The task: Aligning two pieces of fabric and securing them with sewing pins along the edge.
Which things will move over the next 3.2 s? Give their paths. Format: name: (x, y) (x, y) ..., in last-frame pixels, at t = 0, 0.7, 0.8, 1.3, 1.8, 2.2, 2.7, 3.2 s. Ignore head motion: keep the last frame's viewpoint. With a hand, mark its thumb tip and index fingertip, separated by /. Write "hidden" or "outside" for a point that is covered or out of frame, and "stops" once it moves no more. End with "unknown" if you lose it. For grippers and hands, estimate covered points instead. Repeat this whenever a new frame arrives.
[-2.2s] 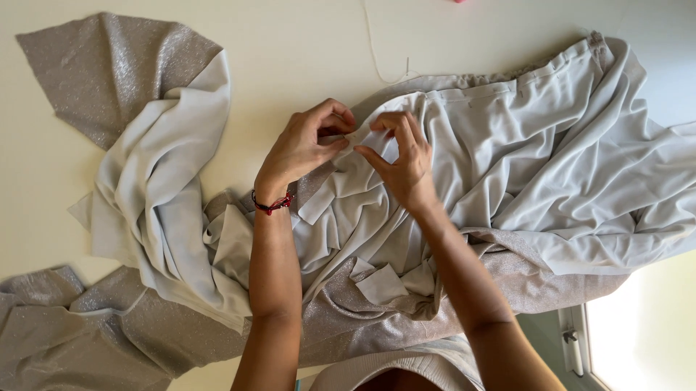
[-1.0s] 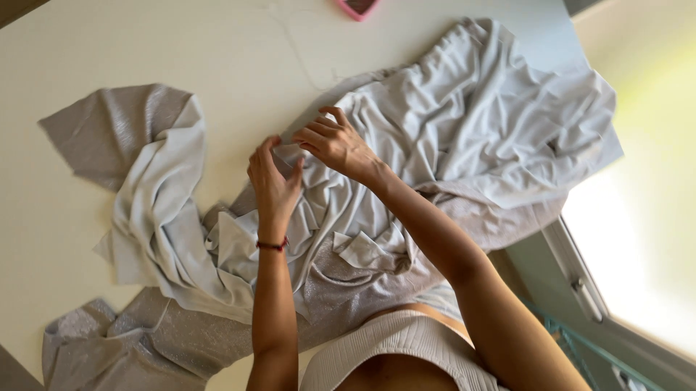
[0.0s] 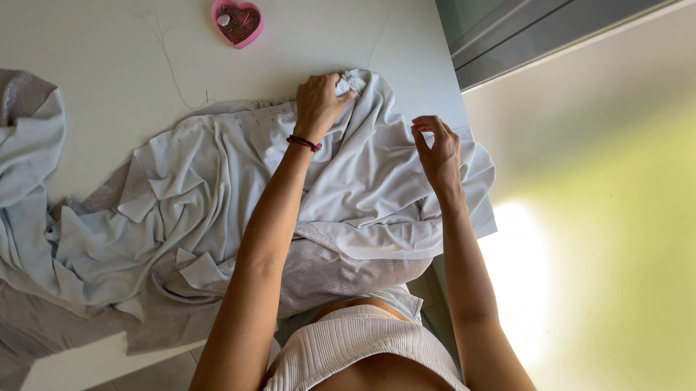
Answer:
grey glittery fabric garment with pale lining: (261, 206) (206, 243) (205, 256) (210, 261) (200, 258) (141, 300) (172, 261) (198, 230)
left hand: (354, 91)/(333, 97) (227, 290)/(234, 274) (235, 294)/(239, 274) (239, 302)/(243, 289) (236, 303)/(243, 299) (192, 320)/(199, 319) (187, 326)/(180, 311) (206, 318)/(200, 308)
right hand: (416, 131)/(414, 125) (308, 265)/(300, 253) (304, 263)/(299, 258) (315, 270)/(311, 270) (417, 236)/(395, 226) (314, 294)/(315, 288) (347, 154)/(323, 144) (215, 41)/(207, 20)

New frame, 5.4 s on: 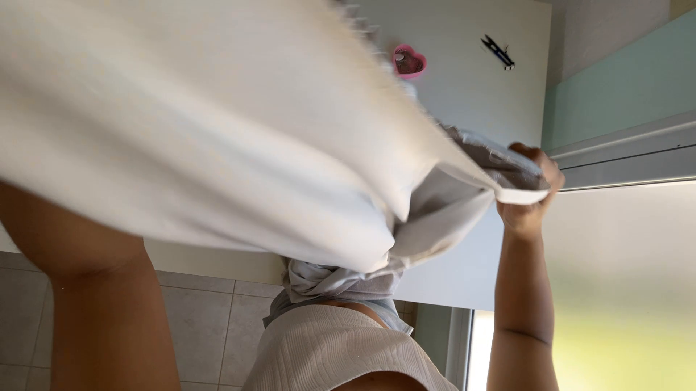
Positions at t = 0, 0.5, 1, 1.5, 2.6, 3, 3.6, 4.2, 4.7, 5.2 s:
grey glittery fabric garment with pale lining: (304, 163) (348, 183) (324, 178) (318, 168) (318, 176) (309, 172) (303, 171) (302, 167) (303, 167) (306, 163)
right hand: (526, 179)/(513, 175) (457, 189)/(442, 181) (426, 189)/(435, 171) (493, 147)/(526, 124) (278, 171)/(275, 157) (264, 188)/(263, 183) (262, 187)/(260, 186) (257, 191)/(259, 186) stops

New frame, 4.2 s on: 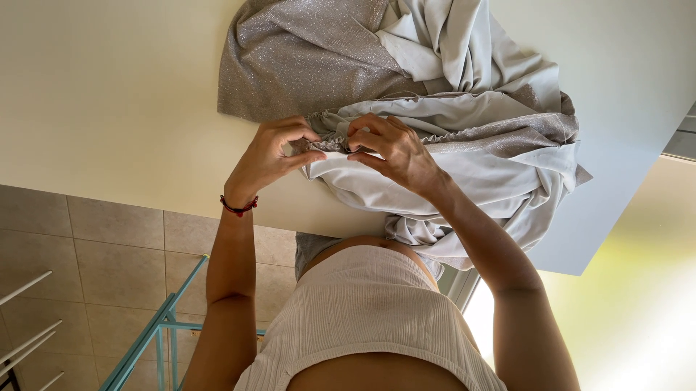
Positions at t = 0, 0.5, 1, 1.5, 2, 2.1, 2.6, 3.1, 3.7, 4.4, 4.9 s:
grey glittery fabric garment with pale lining: (413, 130) (415, 130) (419, 124) (429, 129) (427, 126) (421, 129) (426, 122) (425, 122) (431, 125) (441, 125) (448, 119)
left hand: (323, 155)/(324, 144) (328, 154)/(328, 149) (356, 164)/(355, 139) (360, 162)/(351, 160) (346, 141)/(356, 136) (343, 137)/(353, 132) (292, 93)/(304, 81) (217, 18)/outside (359, 145)/(358, 140) (459, 132)/(461, 120) (484, 122)/(488, 127)
right hand: (348, 155)/(352, 148) (351, 150)/(353, 143) (353, 154)/(356, 142) (355, 143)/(356, 136) (304, 35)/outside (346, 36)/outside (356, 153)/(360, 148) (355, 150)/(357, 147) (451, 146)/(459, 138) (492, 156)/(488, 153) (507, 124)/(509, 119)

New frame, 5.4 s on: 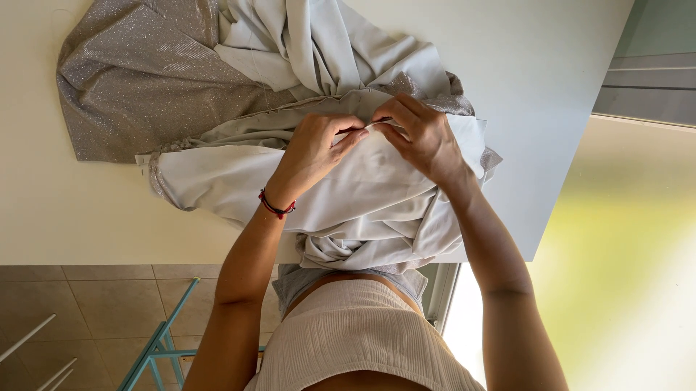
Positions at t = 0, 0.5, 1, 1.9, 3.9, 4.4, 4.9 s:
grey glittery fabric garment with pale lining: (310, 130) (311, 133) (298, 144) (296, 141) (298, 107) (306, 139) (305, 147)
left hand: (360, 132)/(364, 137) (344, 195)/(346, 202) (349, 220)/(355, 222) (333, 233)/(338, 239) (320, 135)/(327, 132) (331, 171)/(329, 167) (334, 174)/(329, 171)
right hand: (381, 123)/(376, 121) (477, 214)/(483, 210) (438, 147)/(434, 136) (449, 177)/(437, 166) unknown

